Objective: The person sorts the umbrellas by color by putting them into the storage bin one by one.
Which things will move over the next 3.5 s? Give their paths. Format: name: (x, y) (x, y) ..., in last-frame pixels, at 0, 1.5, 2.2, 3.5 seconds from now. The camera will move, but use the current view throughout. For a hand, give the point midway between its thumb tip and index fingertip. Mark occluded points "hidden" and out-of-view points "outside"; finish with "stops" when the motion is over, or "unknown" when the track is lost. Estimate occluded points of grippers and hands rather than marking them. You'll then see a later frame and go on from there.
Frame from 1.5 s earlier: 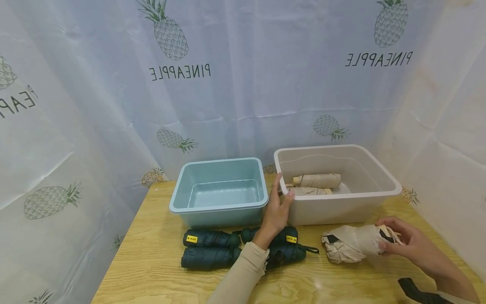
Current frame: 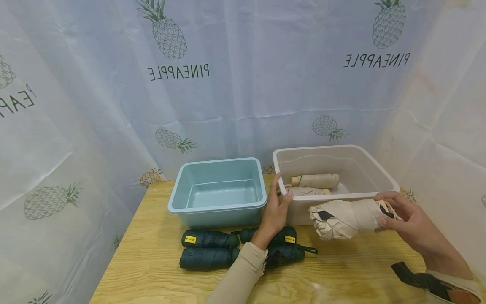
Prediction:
beige folded umbrella: (351, 218) (349, 184) (335, 167) (317, 166)
right hand: (380, 210) (382, 176) (365, 157) (335, 157)

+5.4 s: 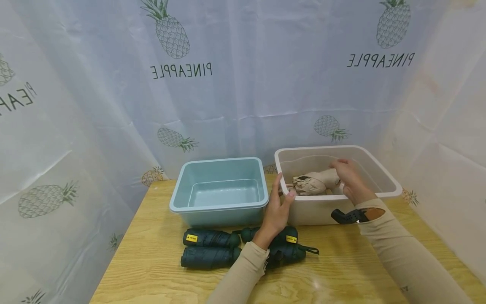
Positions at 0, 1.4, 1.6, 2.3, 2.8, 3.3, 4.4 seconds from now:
dark green folded umbrella: (282, 255) (282, 255) (282, 255) (282, 255) (282, 255) (274, 254) (275, 242)
left hand: (287, 183) (293, 188) (286, 190) (179, 183) (174, 189) stops

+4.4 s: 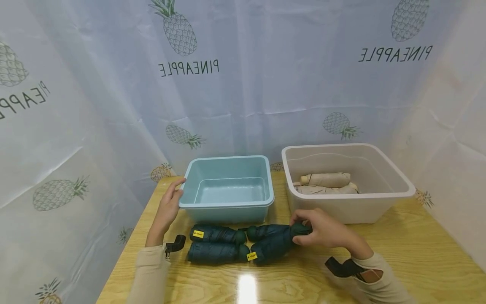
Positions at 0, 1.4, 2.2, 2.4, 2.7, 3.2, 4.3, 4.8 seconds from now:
dark green folded umbrella: (279, 242) (276, 241) (279, 227) (279, 222) (278, 219) (274, 215) (240, 183) (227, 174)
right hand: (294, 238) (294, 238) (297, 223) (298, 220) (299, 218) (294, 214) (256, 178) (239, 168)

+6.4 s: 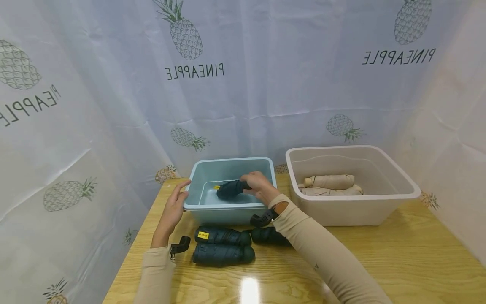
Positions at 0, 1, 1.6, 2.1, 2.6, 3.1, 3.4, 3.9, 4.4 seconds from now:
dark green folded umbrella: (273, 236) (273, 236) (273, 236) (273, 236) (279, 235) (279, 234) (279, 235) (279, 236) (281, 231)
right hand: (244, 177) (244, 172) (281, 211) (294, 234) (298, 241) (299, 245) (299, 247) (299, 244) (293, 236)

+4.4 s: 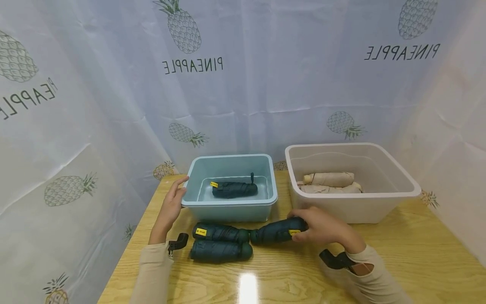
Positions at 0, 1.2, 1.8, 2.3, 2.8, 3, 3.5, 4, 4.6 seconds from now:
dark green folded umbrella: (278, 231) (276, 228) (268, 223) (266, 215) (259, 206) (255, 200) (241, 185) (236, 178) (231, 179)
right hand: (291, 233) (284, 226) (287, 222) (289, 215) (283, 208) (277, 201) (261, 182) (252, 174) (243, 173)

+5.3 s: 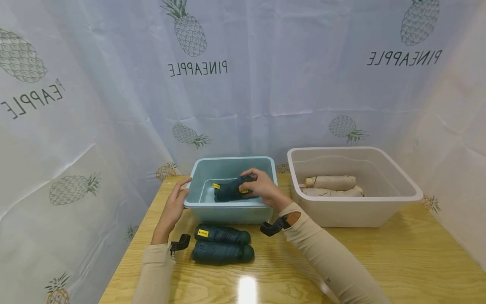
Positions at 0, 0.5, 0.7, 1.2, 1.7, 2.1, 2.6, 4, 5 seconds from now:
right hand: (239, 182) (240, 186) (242, 186) (241, 184) (238, 182) (236, 192) (240, 226) (246, 261) (240, 260)

